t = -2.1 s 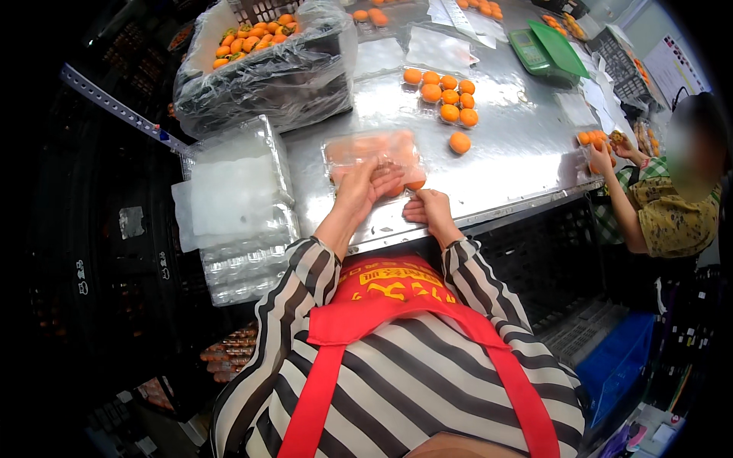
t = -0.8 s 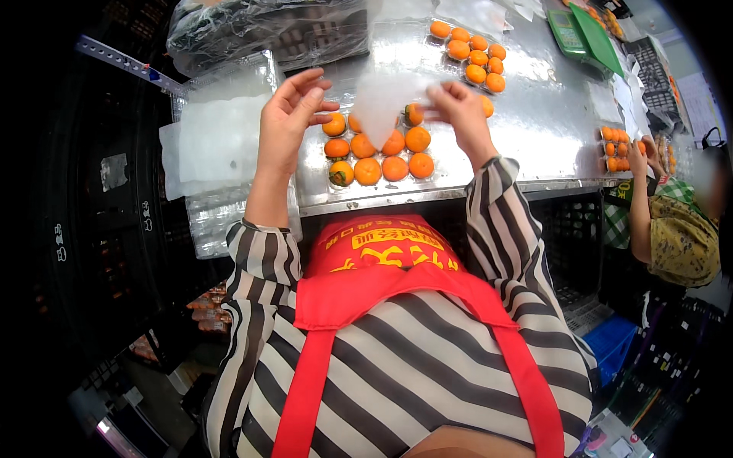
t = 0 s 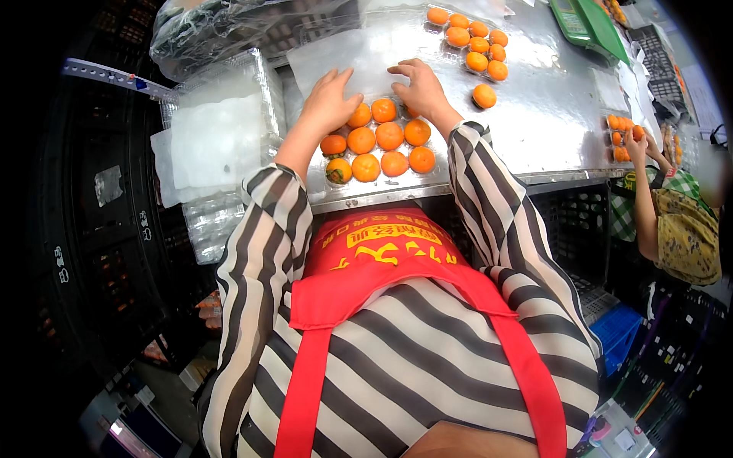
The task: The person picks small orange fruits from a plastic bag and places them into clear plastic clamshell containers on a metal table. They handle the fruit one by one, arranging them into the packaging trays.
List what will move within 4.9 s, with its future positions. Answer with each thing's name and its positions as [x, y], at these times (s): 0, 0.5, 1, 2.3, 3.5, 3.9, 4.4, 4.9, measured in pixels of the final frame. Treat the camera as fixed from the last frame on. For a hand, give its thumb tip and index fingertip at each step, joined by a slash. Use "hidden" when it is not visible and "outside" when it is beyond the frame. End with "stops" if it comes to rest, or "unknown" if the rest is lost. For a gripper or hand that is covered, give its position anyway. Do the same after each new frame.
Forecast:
small orange persimmon: [389, 136] [389, 136] [389, 136] hidden [403, 143] [422, 154] [423, 155] [415, 146]
left hand: [357, 95]/[347, 71] [385, 132]/[389, 109] [391, 147]/[405, 122] [397, 146]/[407, 113] [390, 119]/[401, 111] [406, 126]/[410, 123] [420, 172]/[428, 137] [410, 151]/[410, 125]
right hand: [399, 81]/[393, 68] [437, 130]/[434, 122] [448, 160]/[444, 153] [342, 414]/[307, 399] [416, 174]/[414, 121] [438, 164]/[426, 125] [444, 142]/[420, 141] [430, 163]/[426, 137]

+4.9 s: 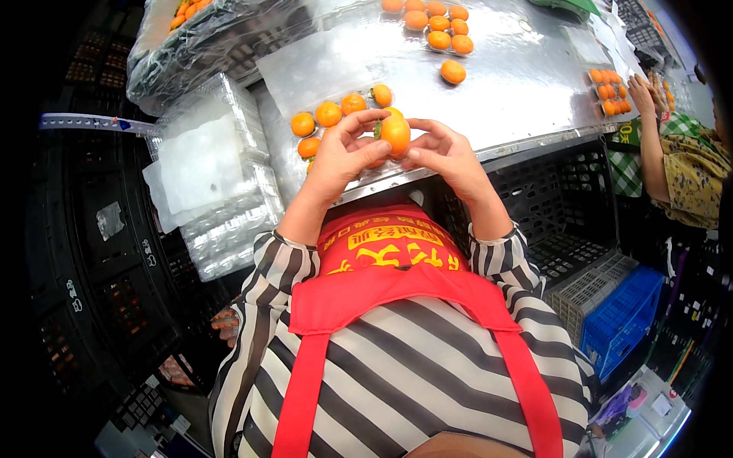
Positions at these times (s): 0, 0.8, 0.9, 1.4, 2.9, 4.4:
small orange persimmon: [394, 134] [400, 129] [400, 128] [398, 124] [454, 87] [449, 91]
left hand: [386, 139]/[386, 113] [382, 135]/[391, 120] [390, 143]/[389, 117] [397, 147]/[391, 110] [395, 159]/[396, 134] [405, 155]/[399, 120]
right hand: [411, 148]/[405, 124] [404, 147]/[402, 106] [405, 147]/[403, 105] [407, 126]/[403, 105] [441, 94]/[461, 72] [417, 144]/[413, 126]

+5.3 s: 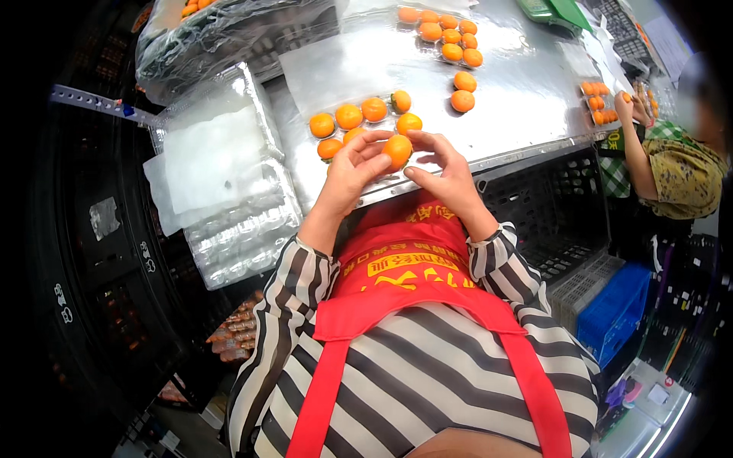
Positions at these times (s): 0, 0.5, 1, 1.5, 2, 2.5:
small orange persimmon: [396, 151] [382, 134] [390, 126] [362, 76] hidden hidden
left hand: [387, 155]/[391, 135] [358, 125]/[390, 130] [367, 117]/[391, 118] [320, 64]/[346, 58] [366, 72]/[366, 69] [407, 147]/[396, 118]
right hand: [410, 167]/[412, 134] [434, 153]/[439, 137] [439, 144]/[436, 137] [438, 143]/[436, 137] [413, 137]/[419, 110] [424, 138]/[419, 117]

